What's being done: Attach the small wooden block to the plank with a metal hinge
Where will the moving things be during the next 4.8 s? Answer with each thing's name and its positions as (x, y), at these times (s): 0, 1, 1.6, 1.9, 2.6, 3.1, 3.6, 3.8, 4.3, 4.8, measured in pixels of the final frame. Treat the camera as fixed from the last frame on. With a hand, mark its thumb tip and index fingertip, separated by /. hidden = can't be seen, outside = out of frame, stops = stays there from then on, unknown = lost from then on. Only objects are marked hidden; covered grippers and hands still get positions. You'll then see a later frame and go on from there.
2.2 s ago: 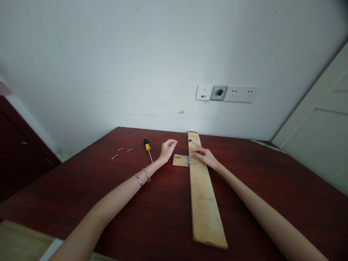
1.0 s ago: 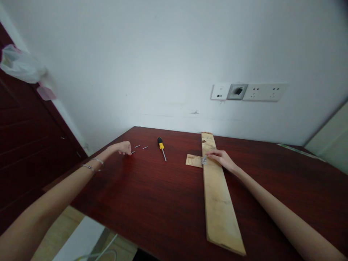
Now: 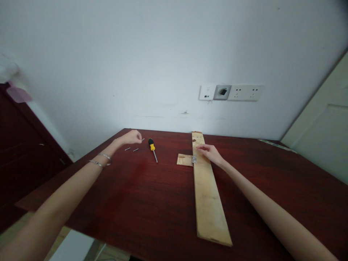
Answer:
silver screw: (142, 140) (192, 144) (193, 147) (196, 155) (195, 161) (195, 161) (195, 161) hidden hidden hidden
left hand: (140, 142)/(140, 143) (190, 147)/(190, 147) (193, 151)/(194, 150) (185, 145)/(187, 144) (181, 144)/(184, 143) (182, 144)/(184, 144) (179, 143)/(181, 142) (167, 140)/(169, 139) (133, 149)/(133, 149) (134, 152)/(134, 152)
right hand: (198, 150)/(196, 149) (195, 147)/(193, 145) (194, 148)/(194, 149) (197, 155)/(196, 156) (196, 160)/(195, 160) stops

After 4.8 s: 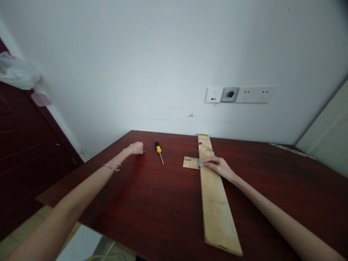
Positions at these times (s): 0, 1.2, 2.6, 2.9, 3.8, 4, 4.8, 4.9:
silver screw: (143, 152) (201, 144) (203, 151) (202, 152) (197, 158) stops
left hand: (141, 153)/(141, 153) (200, 147)/(200, 148) (194, 171)/(195, 159) stops
right hand: (205, 163)/(203, 164) (202, 146)/(200, 146) (202, 151)/(202, 152) (201, 152)/(201, 154) (198, 156)/(197, 157) stops

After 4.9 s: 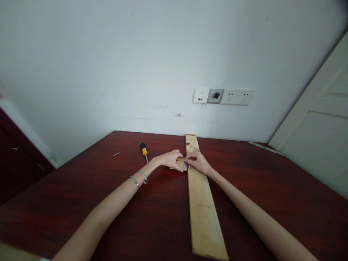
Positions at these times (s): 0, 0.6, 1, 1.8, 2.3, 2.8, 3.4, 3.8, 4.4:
silver screw: (117, 154) (117, 154) (117, 154) (117, 154) (117, 154) (116, 154) (116, 155) (116, 155) (139, 144)
left hand: (183, 173)/(183, 160) (182, 173)/(183, 160) (182, 173)/(183, 160) (183, 174)/(183, 161) (182, 167)/(183, 155) (137, 144)/(138, 143) (114, 156)/(114, 156) (115, 156)/(115, 156) (138, 145)/(138, 146)

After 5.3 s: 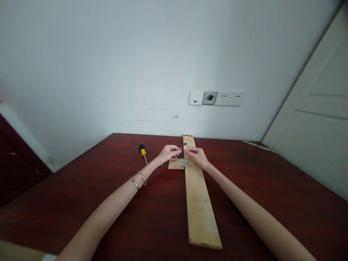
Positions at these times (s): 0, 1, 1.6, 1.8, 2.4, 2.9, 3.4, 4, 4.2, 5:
silver screw: (181, 150) (183, 152) (187, 154) (187, 156) (184, 161) (183, 162) stops
left hand: (181, 152)/(181, 153) (184, 154)/(183, 154) (182, 172)/(184, 155) stops
right hand: (186, 151)/(184, 151) (182, 152)/(182, 153) (185, 156)/(185, 157) (185, 158)/(185, 158) (184, 160)/(184, 160) (183, 162)/(182, 162) (183, 163)/(182, 163) (183, 164)/(183, 164) (183, 164)/(183, 164) (190, 156)/(188, 155)

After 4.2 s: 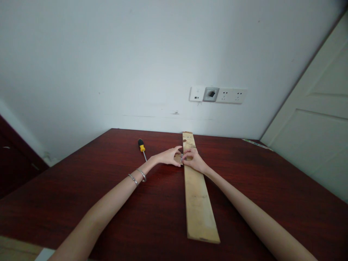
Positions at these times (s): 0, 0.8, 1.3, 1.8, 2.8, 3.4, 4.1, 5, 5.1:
yellow and black screwdriver: (142, 149) (142, 149) (142, 149) (142, 149) (164, 127) (183, 126) (190, 128) stops
left hand: (180, 168)/(183, 147) (179, 168)/(183, 149) (173, 146)/(172, 137) (144, 141)/(139, 140) (166, 120)/(164, 119) (188, 127)/(190, 118) (185, 136)/(184, 127) (178, 170)/(181, 154) (178, 170)/(180, 155)
right hand: (182, 161)/(182, 161) (190, 153)/(187, 152) (190, 152)/(188, 151) (193, 147)/(191, 146) (191, 126)/(189, 125) (190, 121)/(191, 108) (191, 124)/(193, 116) (196, 121)/(196, 114) (195, 121)/(196, 114)

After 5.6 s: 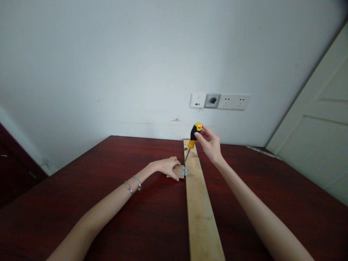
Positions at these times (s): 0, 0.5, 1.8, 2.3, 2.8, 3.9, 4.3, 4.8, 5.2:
yellow and black screwdriver: (191, 144) (190, 145) (188, 146) (187, 146) (187, 147) (185, 147) (186, 147) (183, 147) (186, 146)
right hand: (196, 133)/(196, 124) (194, 135)/(194, 126) (191, 137)/(191, 128) (190, 138)/(190, 129) (190, 137)/(189, 129) (182, 139)/(184, 129) (179, 139)/(179, 134) (180, 138)/(178, 131) (187, 139)/(181, 129)

